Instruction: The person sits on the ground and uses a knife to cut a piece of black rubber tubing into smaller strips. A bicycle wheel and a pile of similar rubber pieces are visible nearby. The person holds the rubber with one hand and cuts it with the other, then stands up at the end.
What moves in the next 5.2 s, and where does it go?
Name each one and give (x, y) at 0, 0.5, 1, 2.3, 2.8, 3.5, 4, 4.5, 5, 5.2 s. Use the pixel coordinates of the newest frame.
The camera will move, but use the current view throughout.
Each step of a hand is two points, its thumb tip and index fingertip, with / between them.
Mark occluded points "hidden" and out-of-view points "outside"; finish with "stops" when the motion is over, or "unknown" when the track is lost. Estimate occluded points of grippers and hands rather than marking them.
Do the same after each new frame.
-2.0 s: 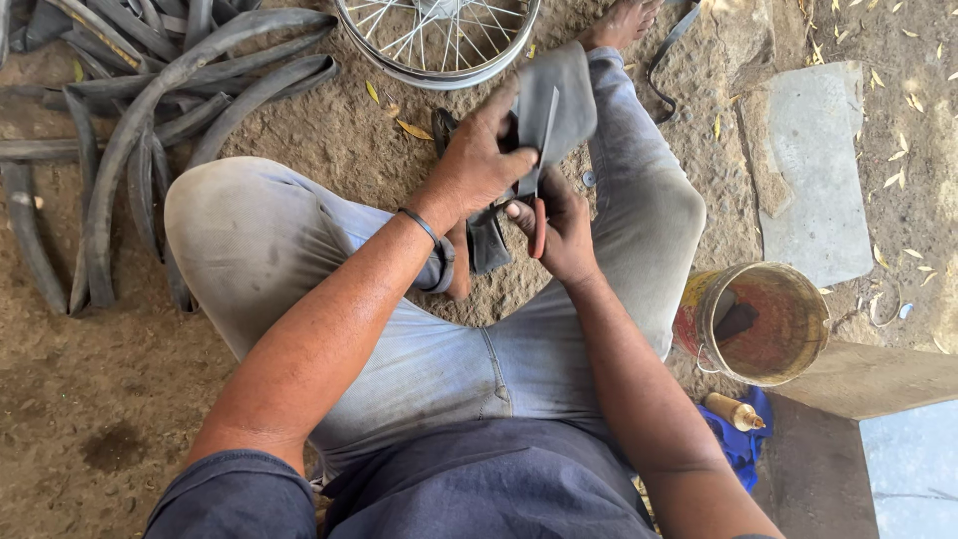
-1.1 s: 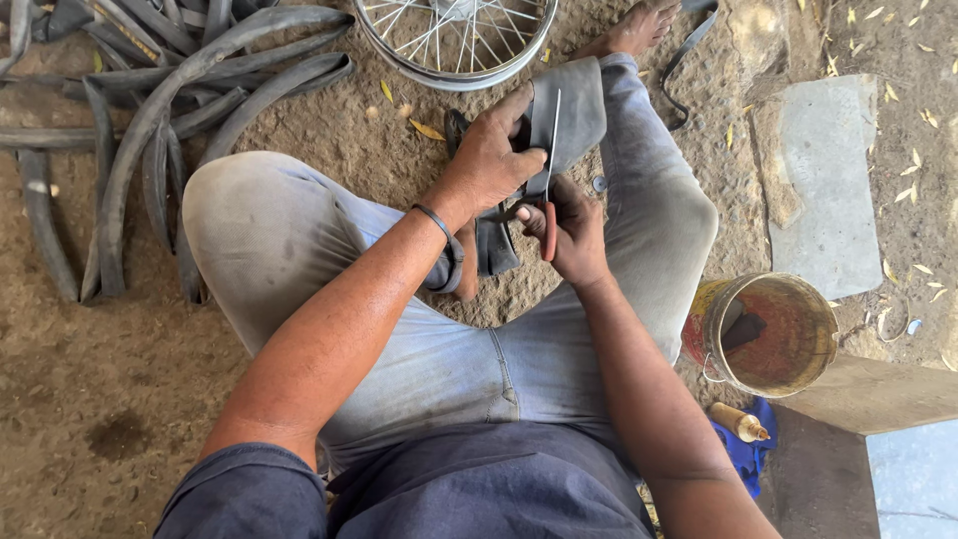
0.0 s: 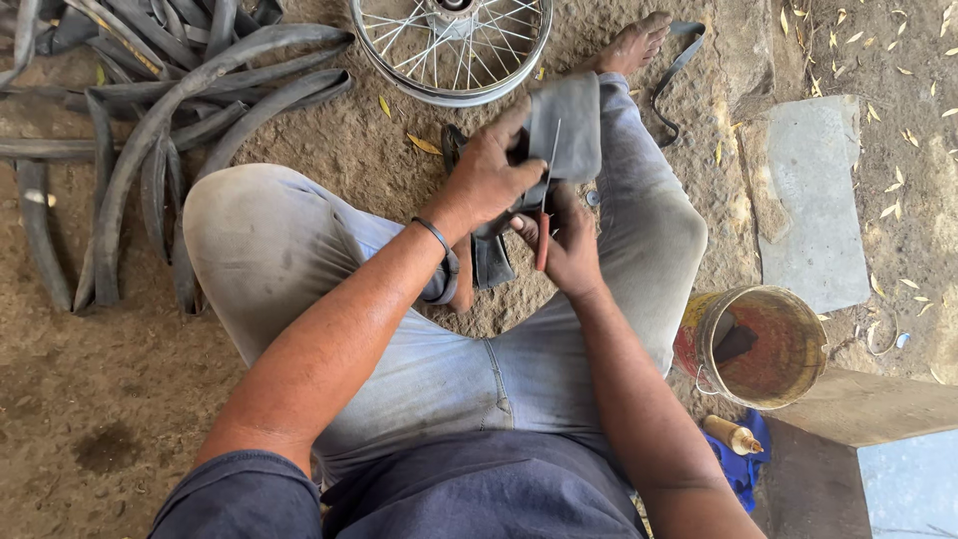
left hand: (537, 169)/(520, 97) (537, 169)/(526, 98) (543, 160)/(546, 106) (549, 166)/(529, 78) (544, 180)/(537, 101) (551, 169)/(539, 95) (543, 182)/(542, 104) (538, 169)/(531, 90) (535, 178)/(525, 97) (532, 179)/(521, 95)

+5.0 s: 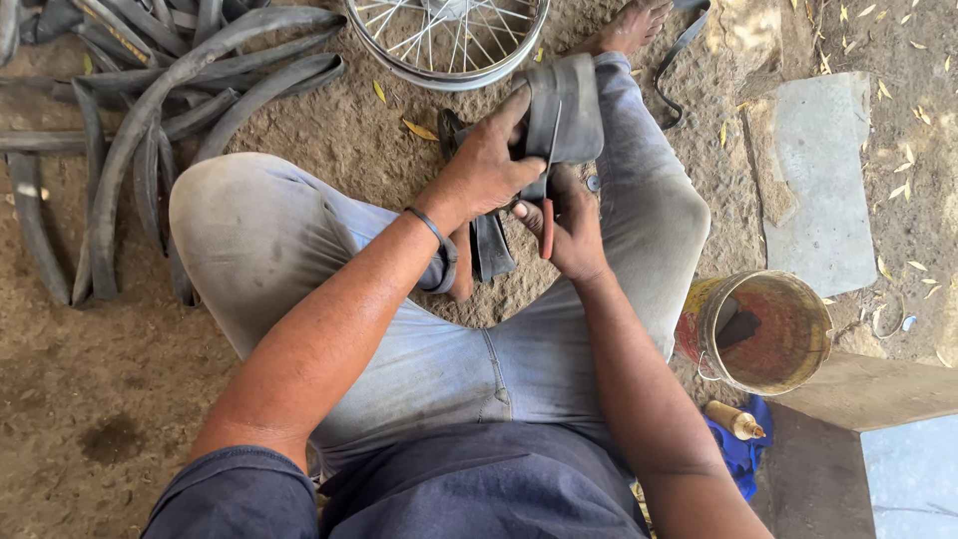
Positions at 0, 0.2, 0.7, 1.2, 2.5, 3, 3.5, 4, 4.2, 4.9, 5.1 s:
red-handled scissors: (546, 189) (545, 187) (544, 195) (549, 193) (525, 184) stops
flat piece of black rubber tube: (560, 118) (558, 118) (552, 126) (562, 126) (538, 127) (539, 119) (538, 117) (541, 117) (549, 110) (545, 118) (543, 119)
left hand: (537, 164)/(526, 80) (534, 166)/(522, 78) (539, 149)/(524, 70) (543, 163)/(530, 82) (521, 156)/(523, 99) (519, 135)/(531, 98) (518, 139)/(530, 92) (523, 143)/(538, 85) stops
right hand: (510, 206)/(535, 188) (510, 206)/(532, 196) (509, 218)/(529, 208) (516, 209)/(528, 186) (495, 206)/(510, 190) (491, 201)/(518, 182) (492, 202)/(516, 185) (494, 204)/(516, 183) (492, 200)/(518, 188) (491, 200)/(526, 186) (496, 199)/(516, 192)

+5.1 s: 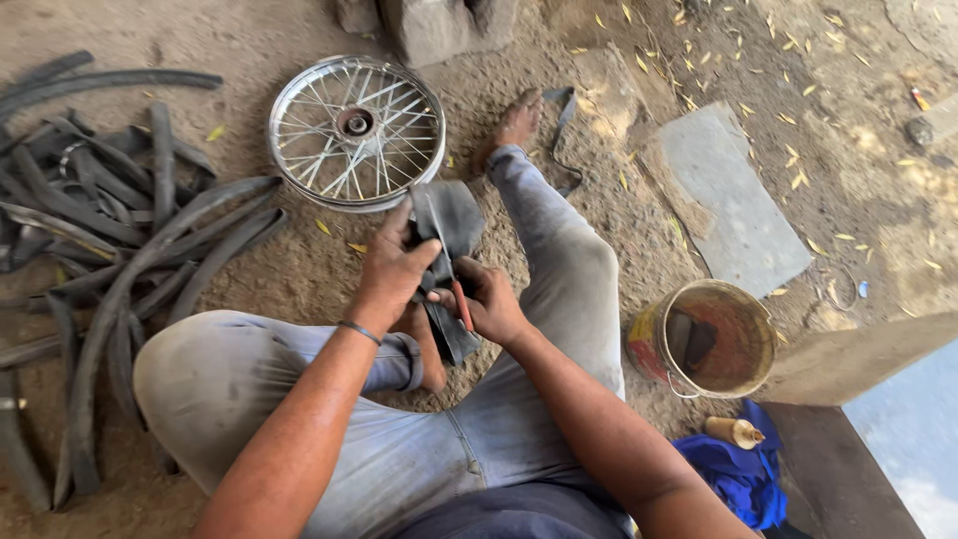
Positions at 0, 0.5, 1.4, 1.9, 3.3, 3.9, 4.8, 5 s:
red-handled scissors: (452, 271) (453, 280) (458, 277) (461, 277) (459, 285) (466, 279) (475, 278) (474, 279)
flat piece of black rubber tube: (446, 223) (441, 232) (447, 226) (452, 227) (449, 230) (460, 231) (465, 226) (467, 225)
left hand: (439, 244)/(430, 193) (430, 253)/(432, 214) (442, 245)/(437, 214) (445, 255)/(443, 219) (439, 248)/(429, 211) (450, 253)/(434, 206) (452, 253)/(431, 201) (459, 259)/(432, 200)
right hand: (429, 298)/(449, 285) (432, 309)/(454, 293) (433, 304)/(461, 293) (438, 303)/(453, 291) (439, 306)/(456, 300) (442, 301)/(473, 299) (448, 300)/(461, 287) (449, 303)/(465, 289)

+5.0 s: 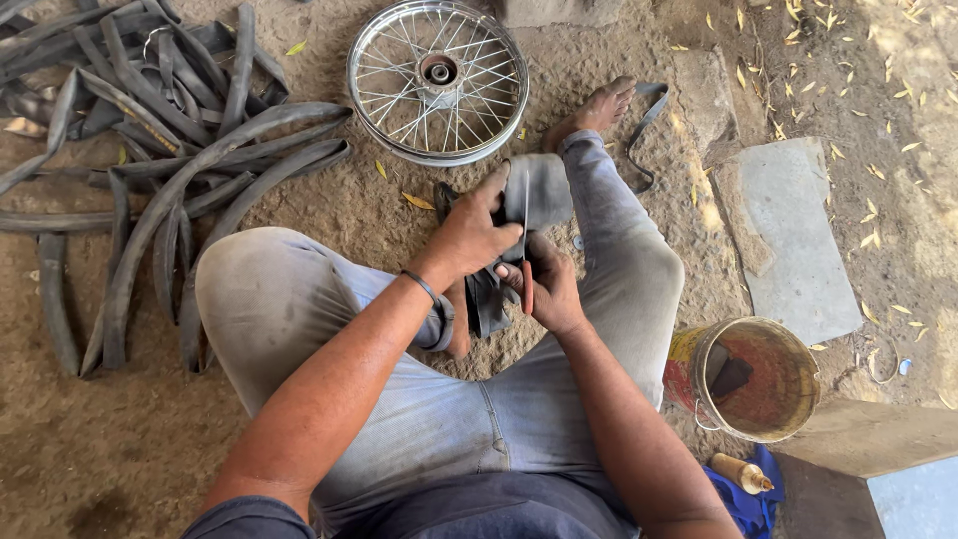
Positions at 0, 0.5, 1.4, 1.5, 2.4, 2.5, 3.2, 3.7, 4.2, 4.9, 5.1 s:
red-handled scissors: (525, 252) (523, 246) (525, 238) (523, 242) (528, 245) (526, 242) (527, 240) (526, 239) (517, 244) (498, 241) (496, 253)
flat piece of black rubber tube: (534, 195) (530, 188) (530, 186) (531, 189) (529, 183) (530, 185) (535, 170) (536, 177) (527, 180) (501, 186) (502, 192)
left hand: (517, 227)/(505, 160) (509, 212)/(500, 151) (509, 220)/(519, 168) (514, 212)/(523, 189) (509, 224)/(515, 155) (509, 216)/(518, 159) (514, 207)/(508, 133) (512, 212)/(505, 139) (510, 203)/(510, 176) (485, 210)/(486, 214) (484, 210)/(485, 211)
right hand: (495, 269)/(511, 259) (490, 265)/(522, 263) (497, 259)/(508, 254) (494, 263)/(504, 241) (497, 267)/(514, 243) (496, 264)/(510, 251) (500, 257)/(509, 237) (494, 259)/(507, 246) (492, 265)/(506, 250) (475, 265)/(492, 240) (470, 280)/(496, 259)

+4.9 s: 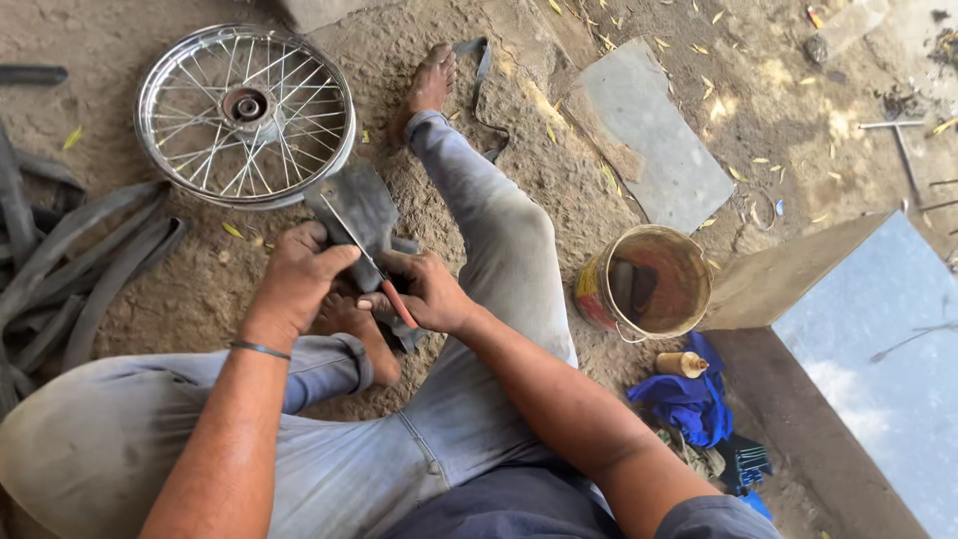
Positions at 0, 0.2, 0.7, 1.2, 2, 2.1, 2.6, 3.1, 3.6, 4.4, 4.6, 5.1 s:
red-handled scissors: (379, 273) (386, 283) (398, 271) (394, 272) (399, 272) (396, 269) (398, 270) (396, 273) (406, 268) (404, 273) (400, 270) (377, 285)
left hand: (354, 247)/(359, 250) (349, 250)/(354, 248) (366, 245)/(367, 254) (370, 247)/(371, 249) (369, 256)/(375, 265) (365, 245)/(371, 257) (362, 238)/(367, 246) (364, 245)/(364, 254) (376, 246)/(373, 261) (368, 242)/(364, 248) (366, 241)/(362, 243) (354, 243)/(358, 238)
right hand: (364, 307)/(374, 273) (370, 320)/(390, 287) (379, 303)/(392, 286) (374, 306)/(382, 283) (375, 306)/(388, 275) (375, 304)/(387, 283) (376, 304)/(391, 284) (374, 309)/(384, 284) (383, 300)/(401, 278) (380, 303)/(402, 282) (377, 303)/(399, 284) (390, 292)/(383, 255)

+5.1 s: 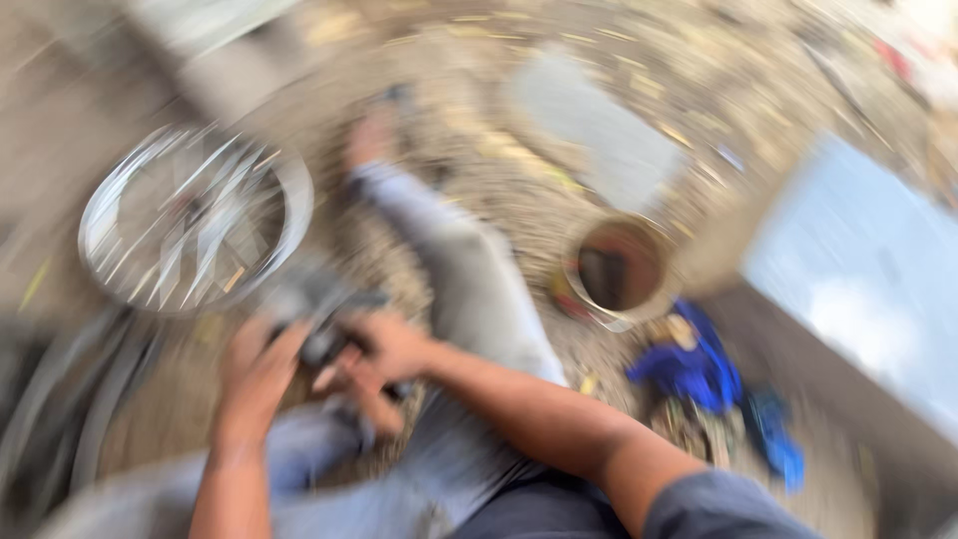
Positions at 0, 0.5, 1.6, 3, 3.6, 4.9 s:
red-handled scissors: (332, 359) (320, 358) (320, 366) (333, 345) (336, 337) (339, 330)
flat piece of black rubber tube: (311, 304) (293, 314) (290, 317) (303, 300) (308, 289) (305, 281)
left hand: (300, 325)/(305, 318) (278, 330)/(288, 325) (278, 336)/(284, 334) (293, 322)/(285, 332) (307, 317)/(299, 330) (308, 309)/(296, 326)
right hand: (346, 364)/(333, 328) (312, 389)/(323, 358) (303, 400)/(328, 362) (328, 382)/(329, 347) (324, 373)/(330, 342) (325, 365)/(325, 333)

